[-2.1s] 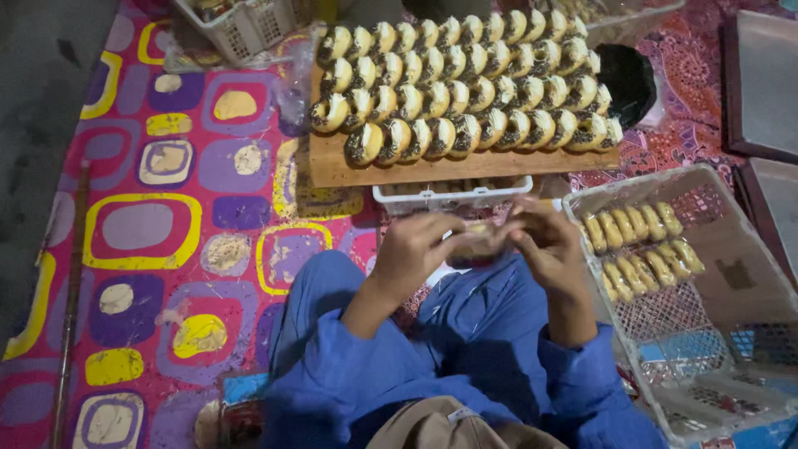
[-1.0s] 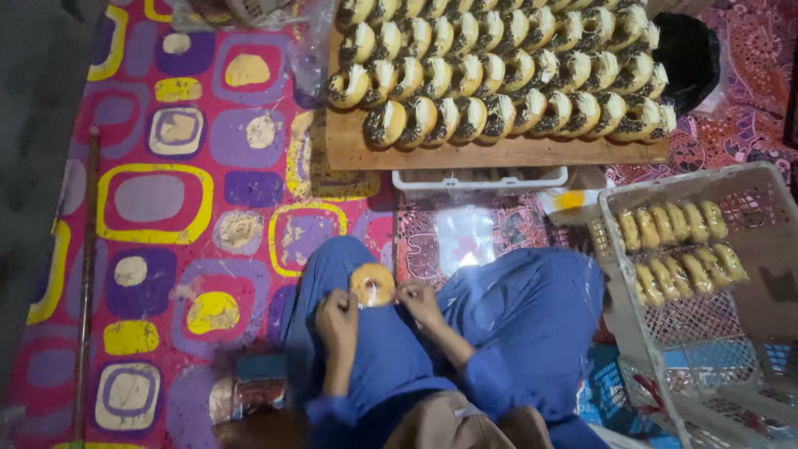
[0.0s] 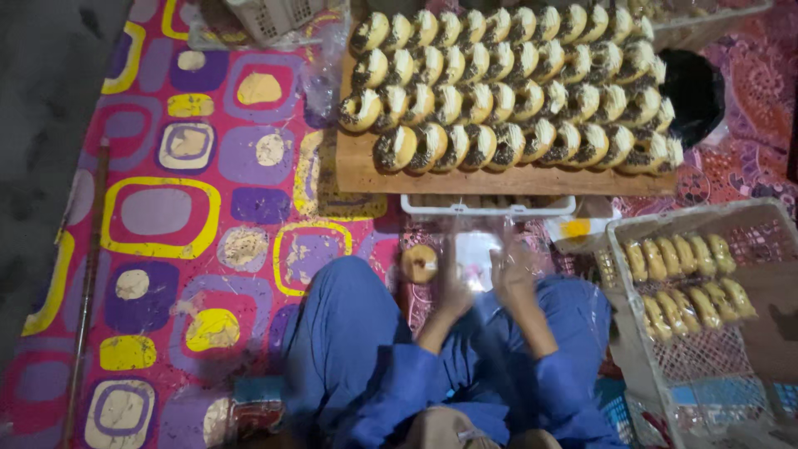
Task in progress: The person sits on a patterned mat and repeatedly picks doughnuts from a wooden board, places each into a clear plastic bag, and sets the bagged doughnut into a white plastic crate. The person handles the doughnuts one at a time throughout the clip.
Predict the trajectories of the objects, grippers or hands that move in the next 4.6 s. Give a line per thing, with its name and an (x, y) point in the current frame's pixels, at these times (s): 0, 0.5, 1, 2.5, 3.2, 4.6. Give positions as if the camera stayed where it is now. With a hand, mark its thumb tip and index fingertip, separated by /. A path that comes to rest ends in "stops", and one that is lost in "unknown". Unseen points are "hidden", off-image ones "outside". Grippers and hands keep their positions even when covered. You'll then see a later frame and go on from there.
chocolate and cream doughnut: (395, 148) (382, 154) (425, 255) (476, 319) (371, 317) (409, 263)
clear plastic bag: (478, 256) (321, 249) (395, 236) (472, 310) (370, 316) (409, 263)
left hand: (483, 266)/(468, 239) (288, 243)/(314, 227) (369, 242)/(381, 220) (460, 301)/(467, 297) (347, 292)/(349, 293) (458, 272)/(430, 247)
right hand: (492, 258)/(501, 233) (384, 172)/(378, 115) (423, 281)/(450, 218) (534, 265)/(535, 257) (394, 303)/(393, 290) (470, 268)/(472, 264)

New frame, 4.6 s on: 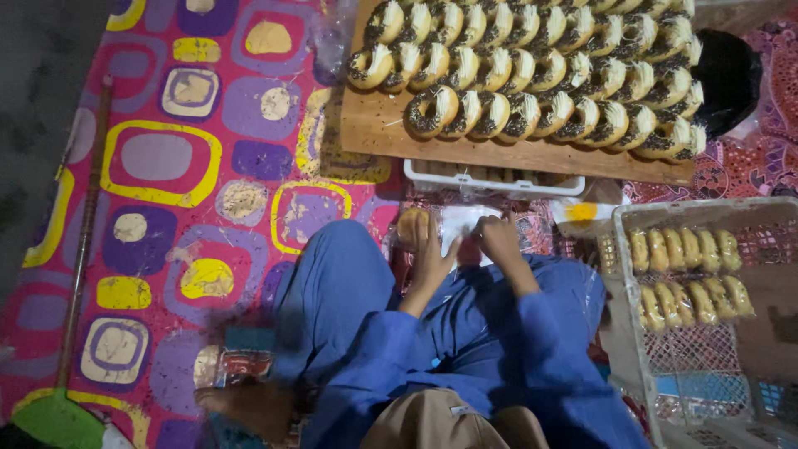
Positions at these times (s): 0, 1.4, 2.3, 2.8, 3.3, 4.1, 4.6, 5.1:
chocolate and cream doughnut: (431, 111) (449, 215) (499, 231) (492, 234) (463, 222) (471, 238) (494, 258) (412, 256)
clear plastic bag: (466, 227) (409, 197) (426, 209) (427, 208) (452, 211) (470, 237) (494, 257) (412, 256)
left hand: (460, 240)/(434, 213) (389, 192)/(394, 179) (394, 210)/(410, 194) (393, 211)/(408, 193) (468, 234)/(469, 183) (420, 232)/(405, 217) (495, 261)/(496, 250) (389, 217)/(388, 215)
right hand: (472, 238)/(475, 234) (447, 246)/(487, 193) (490, 262)/(541, 214) (486, 262)/(535, 212) (459, 253)/(525, 199) (478, 248)/(491, 199) (500, 268)/(505, 253) (446, 253)/(445, 214)

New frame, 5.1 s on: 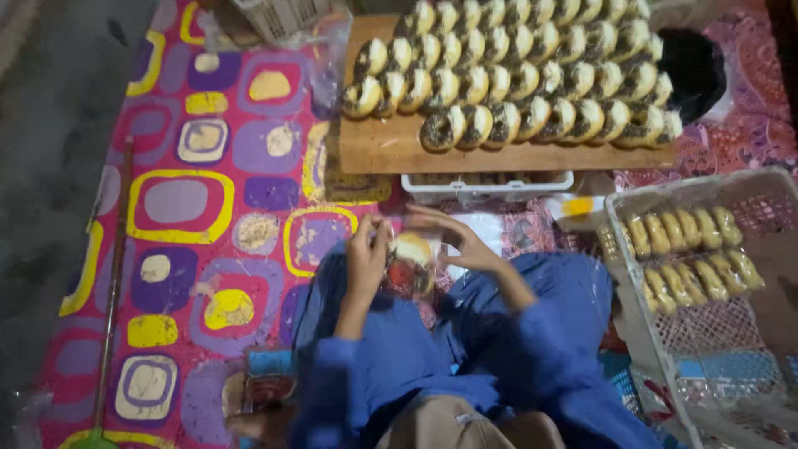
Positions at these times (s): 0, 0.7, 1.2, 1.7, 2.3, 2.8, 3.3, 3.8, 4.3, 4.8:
chocolate and cream doughnut: (408, 263) (414, 243) stops
chocolate and cream doughnut: (443, 128) (443, 128) (443, 128) (434, 141) (417, 224) (415, 242) (439, 257) (457, 245) (387, 278) (355, 300)
clear plastic bag: (408, 263) (414, 243) stops
clear plastic bag: hidden (460, 250) (481, 262) (363, 230) (387, 232) (410, 236) (439, 258) (457, 246) (387, 278) (356, 300)
left hand: (382, 228)/(382, 227) (398, 239)/(391, 245) (489, 259)/(484, 240) (338, 213)/(343, 211) (366, 223)/(375, 210) (393, 230)/(406, 203) (421, 244)/(405, 226) (451, 279)/(454, 264) (366, 249)/(367, 246) (330, 266)/(331, 269)
right hand: (440, 258)/(434, 221) (474, 237)/(472, 228) (492, 275)/(484, 261) (431, 195)/(429, 153) (420, 248)/(448, 190) (422, 267)/(449, 200) (453, 261)/(465, 212) (473, 272)/(471, 254) (490, 273)/(483, 233) (402, 257)/(397, 255)

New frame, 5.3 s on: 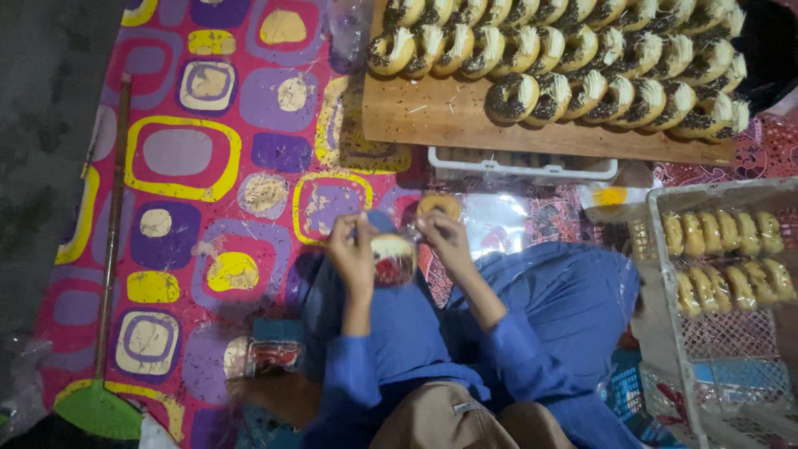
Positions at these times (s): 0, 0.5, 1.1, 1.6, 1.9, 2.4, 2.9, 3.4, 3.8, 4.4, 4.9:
doughnut in clear bag: hidden hidden hidden (574, 340) (598, 336) (699, 327) hidden hidden hidden hidden hidden
chocolate and cream doughnut: hidden hidden hidden (585, 328) (605, 320) (715, 323) hidden hidden hidden hidden hidden
chocolate and cream doughnut: (438, 208) (438, 208) (521, 258) (613, 314) (635, 307) hidden hidden hidden hidden hidden hidden
chocolate and cream doughnut: (391, 259) (418, 223) (454, 214) (610, 296) (630, 289) (744, 323) hidden hidden hidden hidden hidden
chocolate and cream doughnut: (511, 99) (511, 99) (511, 99) (511, 99) (511, 99) (511, 99) (511, 99) (511, 99) (511, 99) (516, 100) (487, 200)
clear plastic bag: hidden hidden hidden (585, 328) (605, 320) (715, 323) hidden hidden hidden hidden hidden
clear plastic bag: (438, 208) (438, 208) (521, 258) (613, 314) (635, 307) hidden hidden hidden hidden hidden hidden
clear plastic bag: (391, 259) (418, 223) (454, 214) (610, 296) (630, 289) (744, 323) hidden hidden hidden hidden hidden
clear plastic bag: hidden hidden hidden hidden hidden hidden hidden (493, 212) (509, 222) (384, 181) (425, 173)
left hand: (362, 215)/(363, 220) (400, 232)/(391, 234) (454, 189)/(462, 192) (565, 360)/(600, 264) (606, 361)/(621, 261) (594, 250)/(596, 238) (430, 207)/(432, 203) (444, 232)/(443, 228) (518, 211)/(518, 220) (361, 172)/(373, 172) (389, 165)/(410, 148)
right hand: (420, 223)/(420, 234) (430, 237)/(438, 251) (444, 211)/(492, 197) (576, 344)/(635, 297) (579, 342)/(624, 291) (692, 329)/(749, 310) (746, 277)/(776, 273) (500, 208)/(504, 207) (520, 238)/(507, 213) (504, 139)/(523, 78) (487, 222)/(539, 162)

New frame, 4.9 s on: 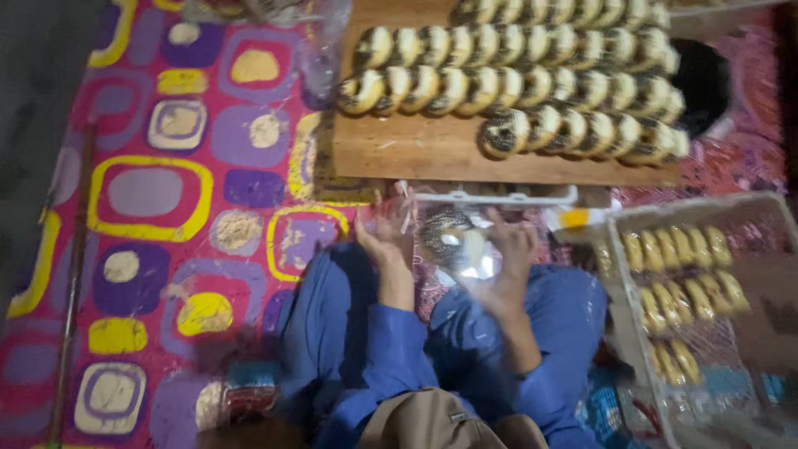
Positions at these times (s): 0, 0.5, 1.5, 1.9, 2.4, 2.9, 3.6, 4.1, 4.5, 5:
chocolate and cream doughnut: (453, 239) (447, 234) (506, 284) (399, 281) (377, 301) (401, 240) (401, 249) stops
chocolate and cream doughnut: (504, 133) (504, 133) (504, 133) (504, 133) (504, 133) (504, 133) (504, 133) (474, 176) (439, 252) (428, 244)
clear plastic bag: (391, 217) (446, 243) (513, 296) (400, 288) (377, 301) (401, 240) (401, 249) stops
clear plastic bag: hidden hidden hidden hidden hidden (452, 250) (460, 244) (367, 232) (413, 238) (425, 242)
left hand: (357, 209)/(377, 191) (437, 236)/(437, 201) (490, 307)/(497, 290) (402, 254)/(392, 248) (359, 305)/(352, 314) (415, 249)/(406, 233) (451, 239)/(430, 215) (337, 232)/(351, 219) (390, 241)/(406, 211) (422, 248)/(421, 221)
right hand: (453, 263)/(495, 205) (467, 278)/(520, 220) (498, 303)/(506, 287) (505, 259)/(498, 221) (407, 294)/(406, 298) (460, 240)/(463, 227) (466, 266)/(469, 233) (469, 203)/(493, 136) (424, 280)/(461, 219) (466, 256)/(496, 206)

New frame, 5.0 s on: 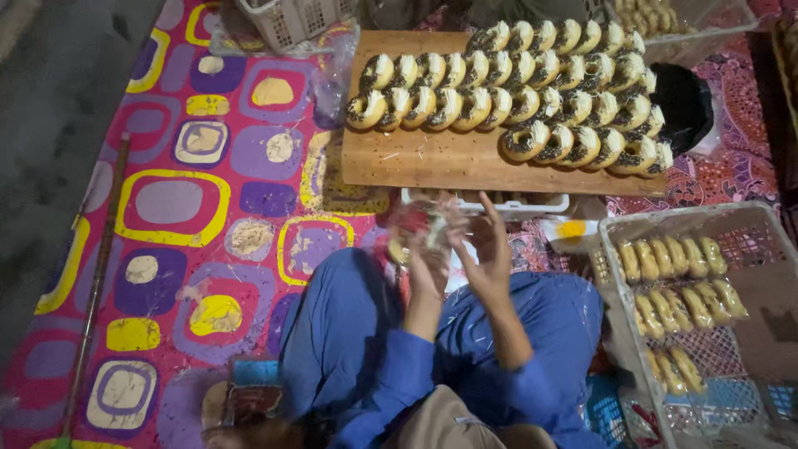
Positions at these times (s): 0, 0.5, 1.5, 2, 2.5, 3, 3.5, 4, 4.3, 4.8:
chocolate and cream doughnut: (424, 228) (472, 230) (387, 279) (412, 239) (406, 245) stops
chocolate and cream doughnut: (525, 141) (525, 141) (525, 141) (525, 141) (525, 141) (468, 206) (428, 222) (466, 280) (439, 277) (387, 272)
clear plastic bag: (421, 226) (473, 230) (387, 278) (412, 238) (406, 245) stops
clear plastic bag: hidden hidden hidden (454, 243) (459, 221) (394, 210) (421, 217) (466, 273) (461, 253) (387, 269)
left hand: (419, 231)/(419, 209) (464, 246)/(461, 237) (375, 274)/(368, 281) (419, 241)/(409, 232) (435, 197)/(435, 192) (369, 206)/(384, 198) (408, 214)/(418, 189) (448, 233)/(448, 220) (463, 260)/(455, 251) (376, 243)/(376, 239)
right hand: (455, 228)/(482, 182) (495, 234)/(485, 212) (412, 278)/(411, 281) (456, 251)/(461, 250) (474, 245)/(473, 211) (462, 220)/(502, 163) (437, 246)/(470, 182) (481, 250)/(475, 199) (473, 267)/(471, 251) (477, 273)/(469, 232)

